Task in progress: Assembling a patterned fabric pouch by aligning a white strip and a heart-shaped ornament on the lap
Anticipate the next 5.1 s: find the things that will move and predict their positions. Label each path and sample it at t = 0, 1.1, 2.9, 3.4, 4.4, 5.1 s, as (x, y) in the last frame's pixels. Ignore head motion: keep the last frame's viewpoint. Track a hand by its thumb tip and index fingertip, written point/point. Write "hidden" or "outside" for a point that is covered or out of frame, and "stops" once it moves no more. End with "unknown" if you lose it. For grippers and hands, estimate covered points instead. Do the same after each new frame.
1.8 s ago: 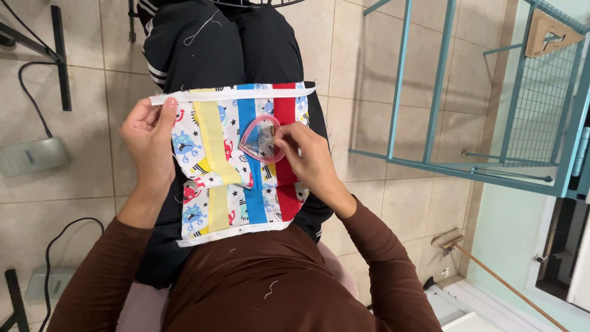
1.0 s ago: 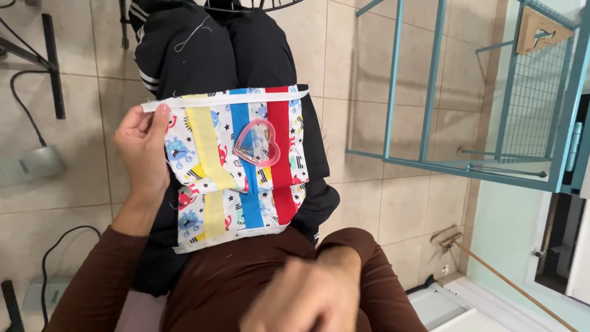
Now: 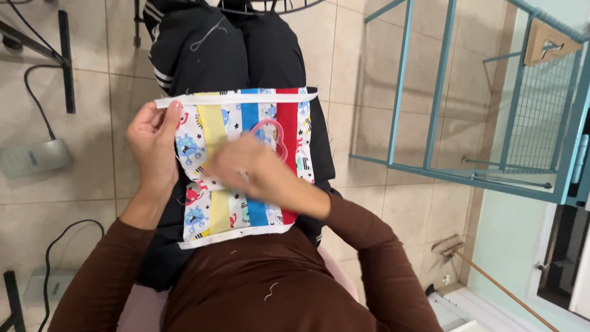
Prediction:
patterned striped fabric panel: (238, 197) (242, 169) (246, 181) (247, 176) stops
white fabric strip: (236, 98) (258, 96) (248, 112) (230, 107) stops
left hand: (180, 102)/(178, 102) (183, 100)/(177, 98) (214, 98)/(201, 110) (216, 108)/(215, 106) (218, 103)/(213, 103) (205, 104)/(214, 101)
right hand: (210, 175)/(211, 183) (199, 100)/(200, 98) (250, 146)/(256, 143) (236, 105)/(236, 102) (232, 107)/(230, 104) (237, 109)/(237, 106)

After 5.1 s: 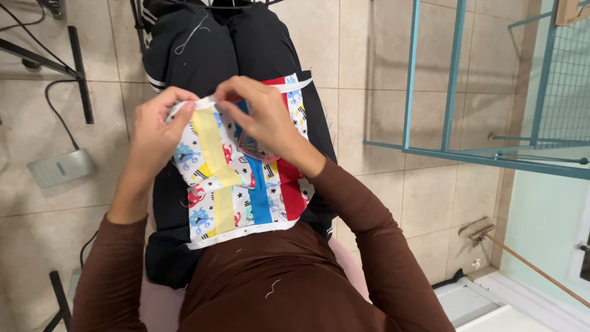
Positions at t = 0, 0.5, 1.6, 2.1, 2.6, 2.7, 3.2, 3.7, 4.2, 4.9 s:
patterned striped fabric panel: (240, 168) (236, 160) stops
white fabric strip: (210, 101) (233, 87) (239, 87) (208, 98) (208, 95) (207, 94) (206, 99) (207, 100) (239, 79) (242, 82)
pink heart-shaped pin box: (254, 148) (250, 133) (254, 131) (248, 140) (248, 140) (248, 140) (248, 140) (248, 140) (249, 127) (247, 128)
left hand: (190, 104)/(200, 100) (163, 103)/(177, 109) (189, 91)/(197, 98) (191, 97)/(196, 97) (199, 97)/(196, 99) (201, 98)/(197, 100) (198, 100)/(199, 99) (198, 101)/(205, 98) (213, 90)/(207, 89) (216, 88)/(209, 89)
right hand: (219, 104)/(218, 101) (249, 150)/(253, 144) (264, 134)/(259, 131) (221, 87)/(213, 93) (221, 85)/(214, 92) (220, 85)/(213, 91) (215, 92)/(213, 92) (215, 91)/(208, 93) (254, 142)/(248, 141) (253, 141)/(252, 140)

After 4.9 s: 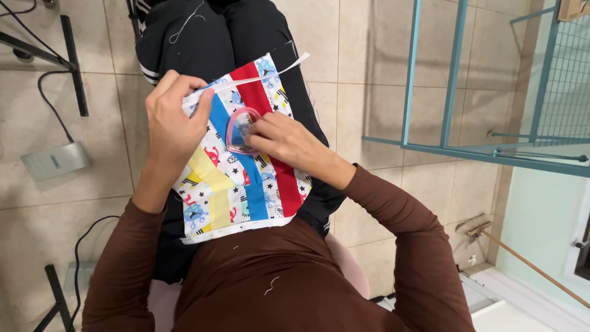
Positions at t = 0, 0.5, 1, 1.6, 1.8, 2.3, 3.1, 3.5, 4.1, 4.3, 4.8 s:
white fabric strip: (238, 83) (235, 85) (234, 84) (235, 83) (233, 84) (218, 85) (211, 86) (211, 87) (226, 77) (237, 74) (227, 80)
left hand: (212, 90)/(205, 91) (208, 90)/(204, 91) (206, 90)/(202, 92) (206, 93)/(198, 93) (206, 93)/(197, 93) (205, 92)/(197, 92) (206, 88)/(201, 87) (202, 86)/(204, 86) (198, 81)/(202, 90) (225, 72)/(218, 75) (217, 70)/(214, 80)
right hand: (250, 144)/(249, 142) (257, 134)/(252, 131) (260, 195)/(276, 181) outside/(376, 325) outside/(362, 323) (235, 85)/(227, 82) (222, 78)/(218, 80) (217, 81)/(216, 81) (256, 66)/(254, 55) (253, 69)/(259, 62) (255, 61)/(261, 62)

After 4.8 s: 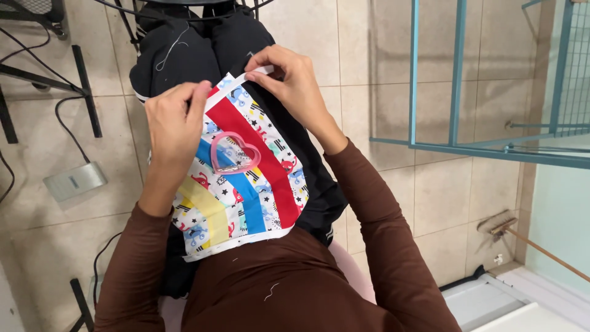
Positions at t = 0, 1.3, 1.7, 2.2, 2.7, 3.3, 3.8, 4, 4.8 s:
patterned striped fabric panel: (232, 175) (231, 177) (230, 185) (228, 180) (230, 180) (230, 182) (223, 188) stops
white fabric strip: (219, 95) (224, 88) (219, 96) (218, 90) (219, 93) (225, 86) (230, 80) stops
pink heart-shaped pin box: (233, 154) (233, 154) (233, 154) (233, 154) (233, 154) (233, 154) (215, 168) (216, 165) (216, 160)
left hand: (208, 86)/(208, 96) (216, 93)/(217, 94) (214, 98)/(214, 98) (213, 95)/(214, 99) (212, 96)/(214, 95) (206, 92)/(215, 92) (223, 87)/(226, 95) (221, 85)/(226, 93) (223, 84)/(227, 89)
right hand: (245, 74)/(250, 74) (264, 206)/(261, 212) (229, 95)/(229, 97) (230, 83)/(229, 86) (225, 88)/(225, 89) (235, 148)/(236, 150) (226, 165)/(234, 166) stops

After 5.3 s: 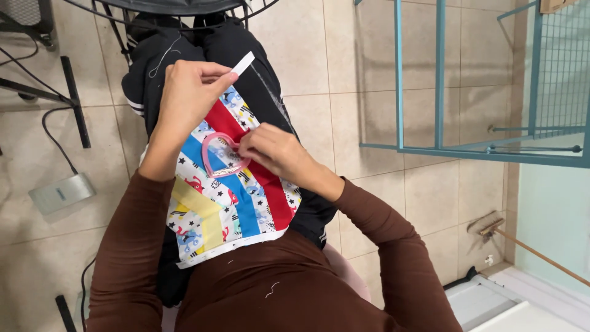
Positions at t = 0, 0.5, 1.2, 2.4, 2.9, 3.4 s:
white fabric strip: (238, 69) (244, 68) (242, 63) (247, 60) stops
left hand: (234, 74)/(234, 76) (234, 76)/(235, 70) (237, 72)/(234, 65) (245, 67)/(243, 67) (242, 64)/(243, 65) (246, 61)/(243, 60)
right hand: (241, 152)/(240, 150) (256, 83)/(257, 76) (251, 64)/(251, 62) (225, 160)/(229, 154) (222, 160)/(225, 161) (232, 161)/(220, 154)

